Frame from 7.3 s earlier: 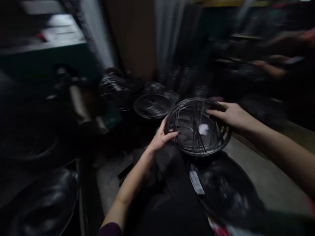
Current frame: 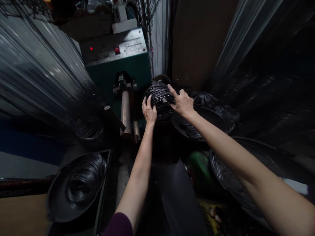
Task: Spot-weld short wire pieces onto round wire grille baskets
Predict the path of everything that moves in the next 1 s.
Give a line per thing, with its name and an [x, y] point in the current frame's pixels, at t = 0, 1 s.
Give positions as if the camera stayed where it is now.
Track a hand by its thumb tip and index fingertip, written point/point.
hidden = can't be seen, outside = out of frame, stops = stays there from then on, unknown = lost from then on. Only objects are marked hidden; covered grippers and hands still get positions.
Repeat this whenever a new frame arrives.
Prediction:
bundle of dark wire rings: [159, 98] [162, 90]
left hand: [154, 107]/[151, 96] [156, 98]/[152, 88]
right hand: [171, 105]/[171, 88] [172, 100]/[164, 89]

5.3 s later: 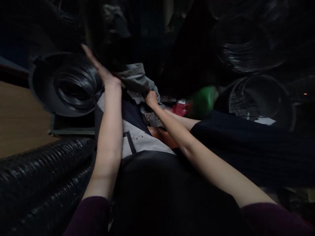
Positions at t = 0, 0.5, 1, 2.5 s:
grey cloth: hidden [163, 90] [170, 77] [181, 108]
dark worn shoe: [108, 36] [142, 68] [152, 57] hidden
left hand: [84, 60]/[89, 44] [138, 83]/[143, 74] [146, 82]/[149, 84] [91, 119]/[81, 120]

